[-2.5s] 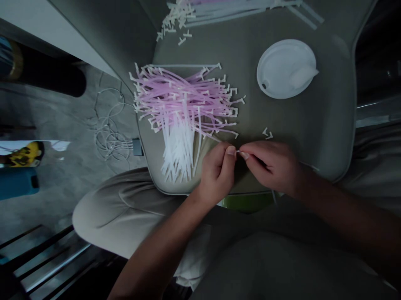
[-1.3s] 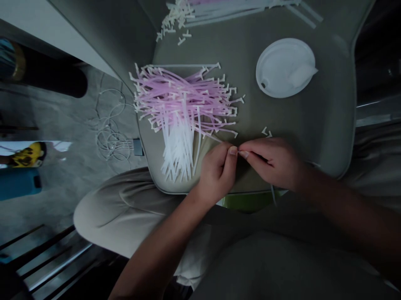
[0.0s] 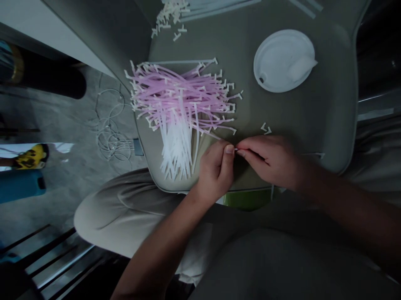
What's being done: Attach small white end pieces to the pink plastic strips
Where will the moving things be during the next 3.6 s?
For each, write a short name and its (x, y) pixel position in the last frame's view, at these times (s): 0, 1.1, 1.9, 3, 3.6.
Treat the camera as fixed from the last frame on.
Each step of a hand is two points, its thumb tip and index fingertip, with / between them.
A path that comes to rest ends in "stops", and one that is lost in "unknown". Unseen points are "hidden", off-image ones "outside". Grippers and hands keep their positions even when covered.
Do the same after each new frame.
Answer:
left hand: (232, 147)/(234, 160) (233, 147)/(237, 158) (233, 147)/(237, 157) (234, 163)/(226, 168) (218, 179)/(217, 160)
right hand: (240, 151)/(236, 157) (241, 151)/(239, 159) (241, 150)/(239, 157) (243, 154)/(231, 150) (254, 150)/(251, 152)

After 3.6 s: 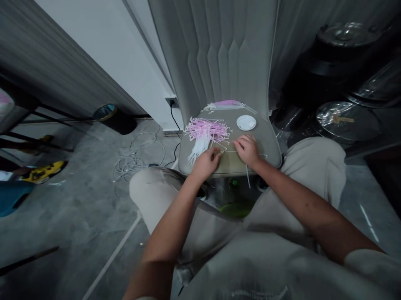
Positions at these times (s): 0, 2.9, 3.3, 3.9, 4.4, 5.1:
left hand: (220, 154)/(219, 151) (155, 195)/(140, 190) (164, 177)/(160, 170) (174, 177)/(173, 172) (186, 171)/(185, 168) (222, 152)/(220, 152)
right hand: (234, 141)/(234, 146) (359, 189)/(342, 186) (301, 122)/(289, 123) (284, 121)/(273, 123) (272, 125)/(267, 126) (233, 153)/(231, 151)

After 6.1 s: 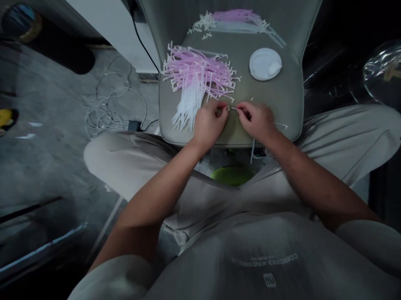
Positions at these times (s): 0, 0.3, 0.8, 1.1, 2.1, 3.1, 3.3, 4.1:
left hand: (225, 109)/(226, 108) (230, 108)/(231, 105) (227, 108)/(227, 107) (223, 104)/(225, 109) (228, 103)/(228, 118) (230, 108)/(229, 120) stops

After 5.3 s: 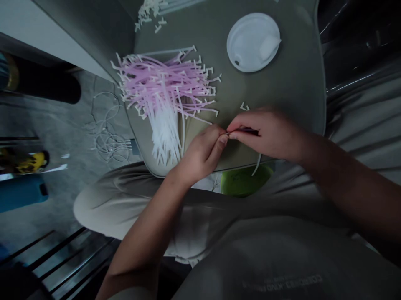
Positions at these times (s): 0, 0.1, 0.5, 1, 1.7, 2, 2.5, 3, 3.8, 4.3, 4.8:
pink plastic strip with white side branch: (258, 133) (257, 132) (250, 128) (256, 130) (258, 131) (259, 129) (254, 129) (254, 129) (255, 128) (257, 131) (261, 130)
right hand: (231, 133)/(230, 137) (231, 133)/(230, 136) (233, 133)/(230, 138) (233, 129)/(232, 139) (235, 134)/(234, 146) (233, 135)/(235, 145) (231, 135)/(229, 143) (231, 134)/(228, 141) (231, 132)/(230, 142) (236, 139)/(236, 150) (234, 134)/(239, 145)

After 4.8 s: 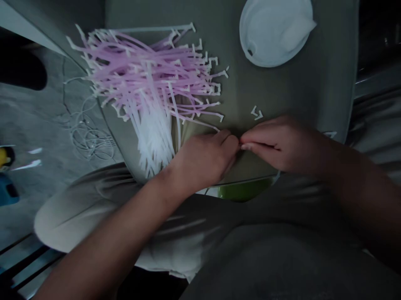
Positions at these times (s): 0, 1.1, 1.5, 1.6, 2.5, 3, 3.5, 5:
pink plastic strip with white side branch: (279, 145) (273, 135) (273, 134) (273, 134) (267, 135) (265, 133) (264, 139) (265, 133)
small white end piece: hidden (239, 140) (240, 140) (239, 139) (239, 139) (238, 138) (235, 142) (233, 128)
left hand: (237, 151)/(230, 153) (237, 145)/(231, 151) (237, 144)/(231, 150) (238, 144)/(231, 152) (238, 143)/(232, 150) (237, 143)/(230, 150) (234, 144)/(227, 151) (229, 134)/(228, 146)
right hand: (245, 147)/(249, 160) (246, 140)/(244, 143) (245, 141)/(244, 142) (245, 142)/(246, 142) (245, 142)/(245, 142) (241, 140)/(242, 143) (238, 143)/(240, 144) (237, 129)/(239, 130)

